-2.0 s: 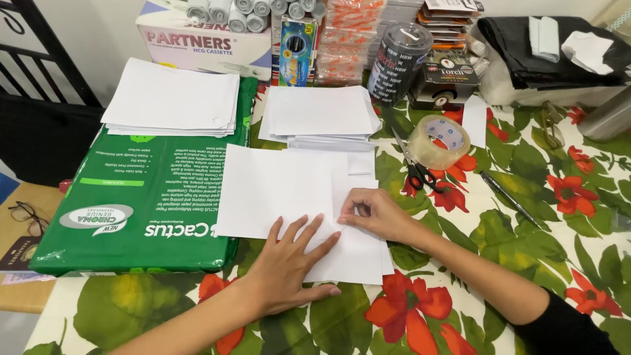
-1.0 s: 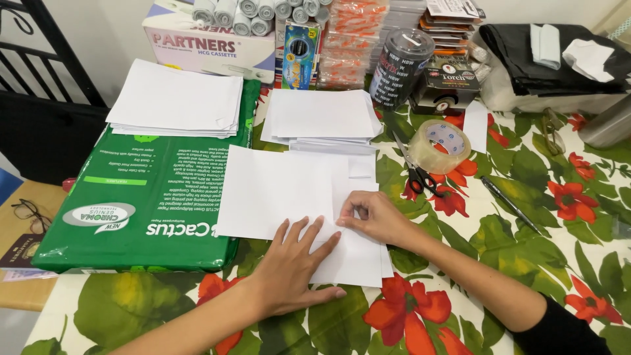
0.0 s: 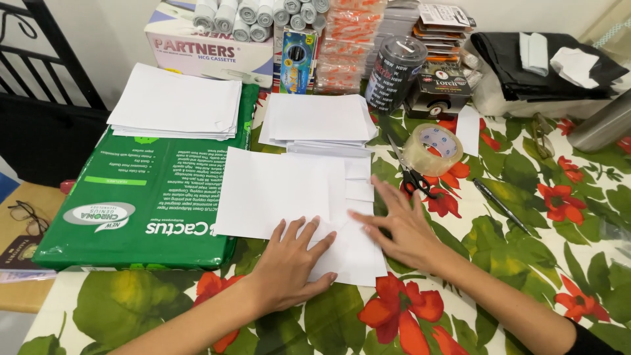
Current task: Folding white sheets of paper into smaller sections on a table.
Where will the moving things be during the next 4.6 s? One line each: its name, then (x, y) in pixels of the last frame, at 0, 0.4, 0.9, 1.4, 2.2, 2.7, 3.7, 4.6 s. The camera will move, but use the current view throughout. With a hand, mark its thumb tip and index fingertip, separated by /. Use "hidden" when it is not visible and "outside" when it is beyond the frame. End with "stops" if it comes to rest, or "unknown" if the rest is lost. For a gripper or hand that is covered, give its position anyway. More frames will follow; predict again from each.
white paper envelope: (282, 195) (278, 196) (296, 199) (337, 241) (355, 254) (358, 252) (375, 256) (344, 216)
left hand: (335, 277)/(333, 235) (340, 291)/(339, 234) (324, 204)/(324, 156) (341, 153)/(349, 164) (367, 170)/(361, 187) (373, 182)/(361, 193) (374, 191)/(367, 199) (309, 143)/(308, 157)
right hand: (363, 228)/(348, 214) (349, 158)/(350, 168) (343, 159)/(344, 150) (380, 166)/(382, 161) (381, 186)/(377, 166) (388, 181)/(384, 178) (389, 191)/(388, 199) (500, 157)/(483, 181)

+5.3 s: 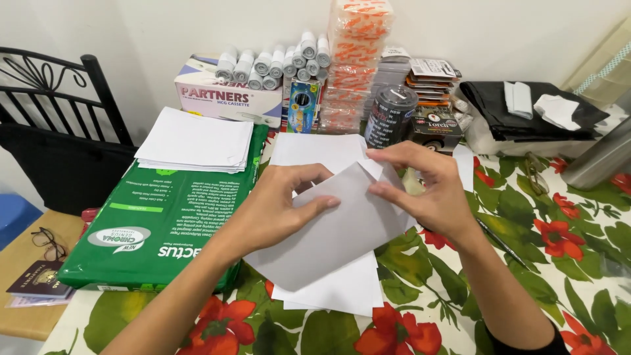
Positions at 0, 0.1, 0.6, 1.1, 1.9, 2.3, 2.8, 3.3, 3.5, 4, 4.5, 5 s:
white paper envelope: (330, 225) (336, 232) (315, 150) (308, 165) stops
white paper envelope: (340, 288) (340, 288) (340, 288) (340, 288) (300, 248) (304, 247) (302, 244) (295, 241) (295, 234) (302, 237) (306, 252) (278, 194)
left hand: (335, 200)/(339, 190) (330, 198)/(337, 191) (298, 180)/(302, 154) (291, 226)/(290, 213) (293, 192)/(289, 218) (290, 192)/(291, 195) (271, 179)/(273, 192) (268, 176)/(284, 196) (273, 181)/(282, 192) (284, 186)/(280, 196) (279, 195)/(321, 215) (293, 213)/(313, 217)
right hand: (368, 188)/(370, 153) (380, 176)/(375, 156) (366, 141)/(365, 141) (333, 183)/(333, 169) (345, 205)/(344, 183) (348, 212)/(345, 206) (369, 200)/(370, 202) (372, 192)/(370, 195) (373, 193)/(370, 194) (377, 201)/(391, 213) (316, 220)/(309, 210) (370, 237)/(362, 246)

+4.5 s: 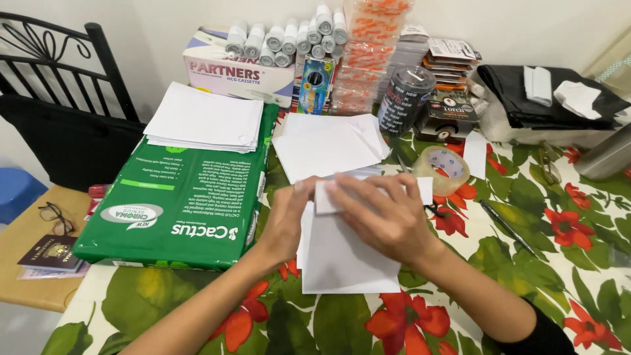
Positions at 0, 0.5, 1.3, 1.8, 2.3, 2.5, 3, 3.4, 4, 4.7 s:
white paper envelope: (357, 234) (315, 173) (306, 210) stops
left hand: (303, 175)/(343, 197) (318, 194)/(338, 199) (336, 282)/(343, 257) (339, 288)/(345, 254) (341, 305)/(345, 257) (343, 306)/(346, 257) (347, 307)/(353, 255) (343, 305)/(346, 260) (348, 302)/(348, 258) (345, 291)/(348, 258)
right hand: (339, 202)/(332, 191) (390, 221)/(383, 230) (362, 252)/(358, 252) (356, 250)/(354, 246) (349, 248)/(357, 244) (349, 243)/(359, 240) (355, 246)/(361, 245) stops

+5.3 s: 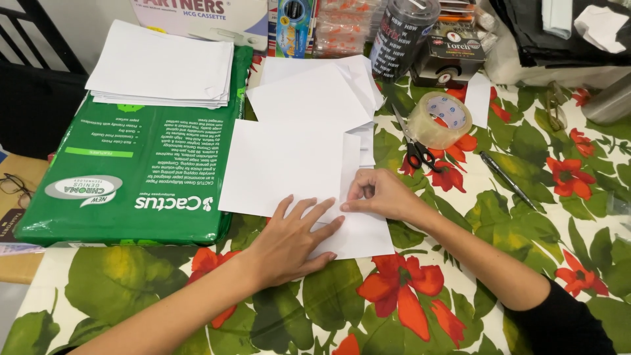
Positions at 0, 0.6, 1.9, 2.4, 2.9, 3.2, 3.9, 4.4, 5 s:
white paper envelope: (290, 171) (290, 170) (290, 172) (288, 179) (289, 222) (316, 225) (317, 242) (308, 243) (316, 252)
left hand: (334, 254)/(339, 223) (335, 252)/(339, 222) (336, 257)/(339, 217) (345, 265)/(335, 217) (322, 175)/(327, 148) (344, 163)/(350, 168) (345, 158)/(351, 175) (359, 176)/(356, 189) (352, 180)/(353, 191)
right hand: (346, 210)/(350, 203) (345, 210)/(349, 202) (350, 204)/(375, 191) (348, 177)/(358, 157) (346, 197)/(333, 175) (371, 162)/(374, 143) (380, 173)/(370, 183) (372, 185)/(369, 181) (368, 206)/(369, 194)

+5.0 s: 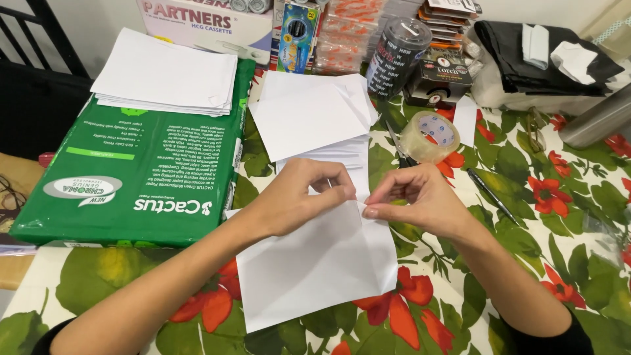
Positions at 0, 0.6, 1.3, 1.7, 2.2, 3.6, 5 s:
white paper envelope: (315, 258) (319, 260) (314, 263) (317, 262) (314, 238) (311, 96) (311, 96)
white paper envelope: (358, 242) (358, 242) (358, 242) (358, 242) (358, 242) (358, 242) (344, 176)
left hand: (353, 189)/(353, 200) (362, 204)/(359, 206) (360, 202)/(357, 210) (361, 204)/(356, 213) (345, 177)/(339, 182) (277, 163)/(283, 162) (304, 121)/(303, 129)
right hand: (365, 215)/(367, 204) (365, 216)/(367, 202) (363, 218)/(364, 198) (365, 216)/(365, 211) (390, 191)/(391, 193) (317, 174)/(314, 166) (405, 131)/(409, 140)

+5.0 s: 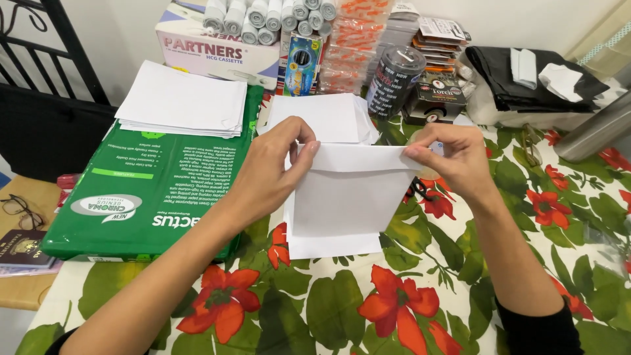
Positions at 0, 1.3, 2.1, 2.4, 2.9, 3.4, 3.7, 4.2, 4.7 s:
white paper envelope: (350, 190) (348, 189) (356, 184) (397, 191) (298, 192) (296, 196) stops
left hand: (313, 142)/(311, 149) (316, 133)/(305, 149) (342, 173)/(351, 151) (385, 219)/(394, 190) (324, 266)/(331, 232) (335, 279)/(339, 242) (334, 278)/(340, 243) (333, 283)/(339, 243) (342, 289)/(344, 241)
right hand: (404, 149)/(408, 157) (412, 146)/(417, 147) (405, 146)/(422, 125) (451, 214)/(421, 214) (360, 231)/(354, 232) (358, 240)/(352, 240) (351, 234)/(351, 230) stops

